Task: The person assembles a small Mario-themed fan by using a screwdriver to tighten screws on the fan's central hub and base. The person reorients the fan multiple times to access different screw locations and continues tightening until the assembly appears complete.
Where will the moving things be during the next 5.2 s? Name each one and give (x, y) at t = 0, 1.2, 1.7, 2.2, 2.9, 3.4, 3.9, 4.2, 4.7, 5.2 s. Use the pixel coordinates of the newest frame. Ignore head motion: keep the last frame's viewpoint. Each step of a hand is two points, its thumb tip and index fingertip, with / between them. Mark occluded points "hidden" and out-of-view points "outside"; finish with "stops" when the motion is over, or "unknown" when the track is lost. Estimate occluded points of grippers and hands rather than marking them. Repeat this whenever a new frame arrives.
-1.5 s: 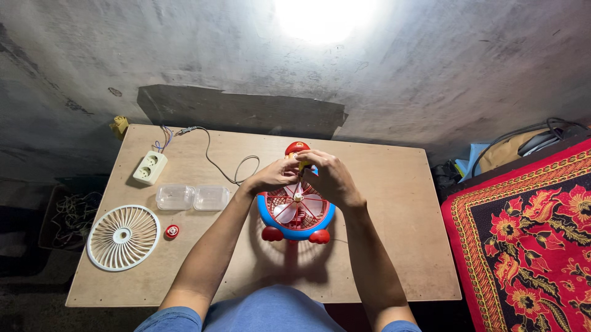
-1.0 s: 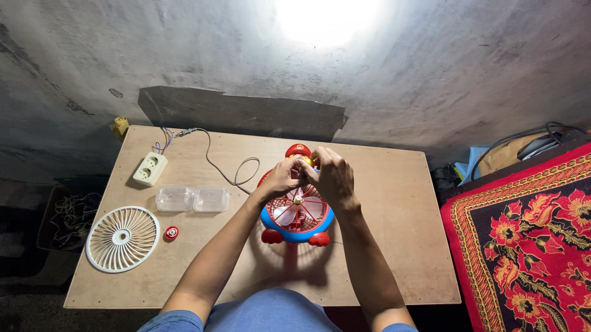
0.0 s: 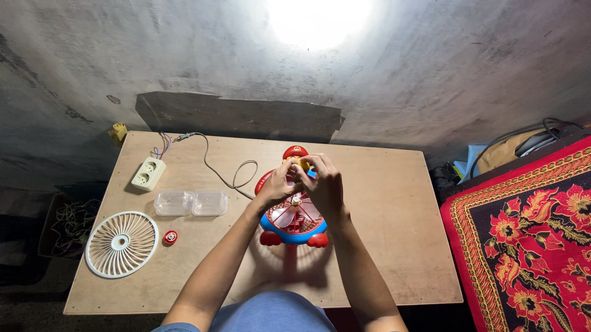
left hand: (305, 186)/(300, 164) (306, 192)/(299, 168) (302, 187)/(300, 180) (301, 188)/(306, 179) (300, 189)/(302, 166) (304, 187)/(302, 172) (302, 187)/(306, 181) (307, 185)/(299, 168) (301, 184)/(303, 177) (303, 190)/(304, 167)
right hand: (297, 168)/(302, 159) (301, 176)/(304, 161) (295, 173)/(308, 161) (306, 176)/(302, 155) (304, 174)/(301, 158) (297, 172)/(306, 164) (305, 174)/(304, 155) (298, 173)/(308, 161) (303, 174)/(307, 158) (306, 175)/(306, 160)

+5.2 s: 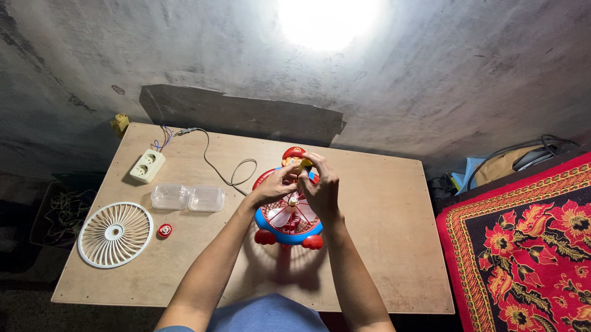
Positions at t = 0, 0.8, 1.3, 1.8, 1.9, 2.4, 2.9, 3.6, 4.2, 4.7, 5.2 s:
yellow and black screwdriver: (304, 167) (327, 167) (352, 201) (354, 213) stops
small white hub piece: (292, 201) (292, 201) (292, 201) (292, 201) (292, 201) (292, 201) (292, 201) (290, 198) (212, 206) (197, 214) (184, 221)
left hand: (301, 186)/(304, 163) (301, 181)/(307, 178) (337, 195)/(340, 192) (352, 218)/(351, 195) (351, 215)/(351, 192) (337, 206)/(336, 185) (282, 211)/(286, 188) (284, 211)/(285, 191) (192, 208)/(187, 197) (156, 227)/(150, 217) (181, 211)/(176, 196)
right hand: (305, 169)/(306, 154) (339, 159)/(345, 146) (360, 212)/(360, 203) (356, 225)/(361, 218) (354, 223)/(360, 215) (357, 205)/(365, 196) (286, 206)/(289, 191) (290, 200)/(291, 193) (214, 210)/(211, 200) (180, 222)/(177, 213) (194, 213)/(194, 198)

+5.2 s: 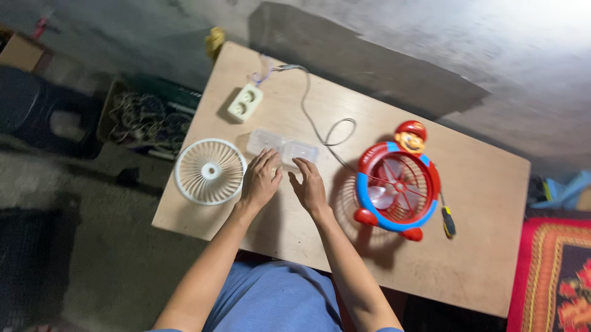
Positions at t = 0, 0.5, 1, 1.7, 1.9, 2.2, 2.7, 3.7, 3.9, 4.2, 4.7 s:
red and blue Mario fan: (399, 186) (399, 186) (393, 187) (428, 164) (419, 166) (418, 166) (405, 163) (382, 169) stops
small white hub piece: (279, 176) (262, 176) stops
left hand: (280, 169)/(276, 152) (366, 163)/(360, 141) (370, 157)/(361, 147) (385, 156)/(392, 132) (375, 163)/(383, 141) (372, 168)/(383, 144) (368, 141)/(356, 126) (340, 164)/(344, 145) (336, 169)/(343, 149) (341, 160)/(345, 143) (410, 172)/(410, 151)
right hand: (291, 174)/(294, 158) (416, 171)/(431, 163) (428, 178)/(430, 168) (448, 176)/(465, 161) (438, 181)/(454, 166) (446, 180)/(451, 162) (441, 170)/(427, 172) (408, 192)/(414, 172) (403, 192)/(411, 173) (402, 190)/(410, 171) (435, 207)/(446, 197)

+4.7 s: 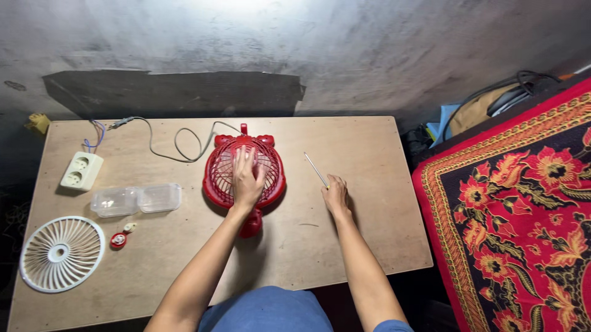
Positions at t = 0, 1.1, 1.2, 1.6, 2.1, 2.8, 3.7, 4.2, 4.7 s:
yellow and black screwdriver: (322, 180) (304, 159) (299, 161) (278, 192) (268, 219) (241, 227) (241, 228) (240, 231) (243, 225)
left hand: (262, 166)/(252, 147) (272, 167)/(271, 160) (266, 171)/(266, 164) (252, 208)/(246, 189) (250, 237)/(249, 223) (248, 237)/(249, 225) (252, 225)/(259, 219) (250, 229)/(253, 215) (248, 227)/(254, 215)
right hand: (323, 185)/(329, 172) (323, 161)/(354, 141) (315, 156)/(338, 139) (286, 185)/(293, 173) (263, 216)/(269, 207) (232, 236)/(245, 223) (245, 231)/(249, 231) (240, 221)/(247, 219) (232, 242)/(225, 216)

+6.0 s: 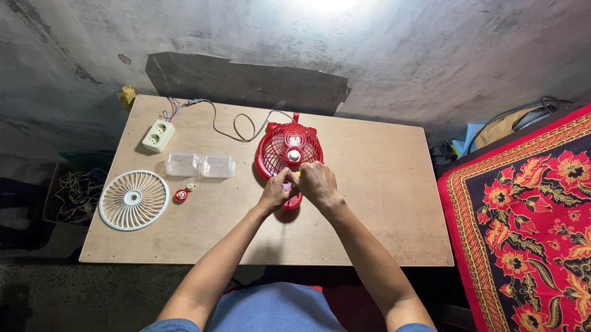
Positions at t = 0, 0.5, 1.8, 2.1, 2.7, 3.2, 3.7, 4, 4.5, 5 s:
left hand: (305, 187)/(294, 178) (295, 192)/(307, 181) (301, 190)/(299, 182) (303, 194)/(300, 178) (298, 191)/(298, 189) (300, 197)/(301, 170) (298, 191)/(300, 184) (302, 193)/(300, 179) (293, 195)/(301, 187) (301, 193)/(296, 180)
right hand: (288, 173)/(304, 177) (303, 179)/(295, 179) (292, 173)/(307, 165) (294, 176)/(304, 176) (289, 177)/(295, 165) (299, 176)/(297, 176) (292, 175)/(301, 166) (293, 178)/(305, 178) (295, 194)/(290, 176) (291, 176)/(301, 179)

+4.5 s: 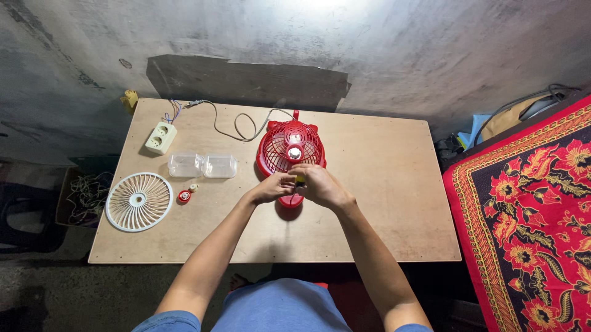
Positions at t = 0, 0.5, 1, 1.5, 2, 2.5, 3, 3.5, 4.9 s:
left hand: (295, 193)/(303, 185) (302, 190)/(297, 178) (297, 191)/(304, 184) (302, 183)/(297, 173) (295, 189)/(302, 179) (302, 186)/(297, 172) (298, 186)/(301, 180) (300, 196)/(300, 172) (297, 187)/(297, 178)
right hand: (295, 192)/(289, 174) (291, 174)/(301, 177) (292, 191)/(285, 177) (289, 175)/(301, 173) (294, 186)/(290, 172) (295, 176)/(301, 169) (299, 180)/(302, 165) (298, 181)/(301, 166) (295, 174)/(304, 169)

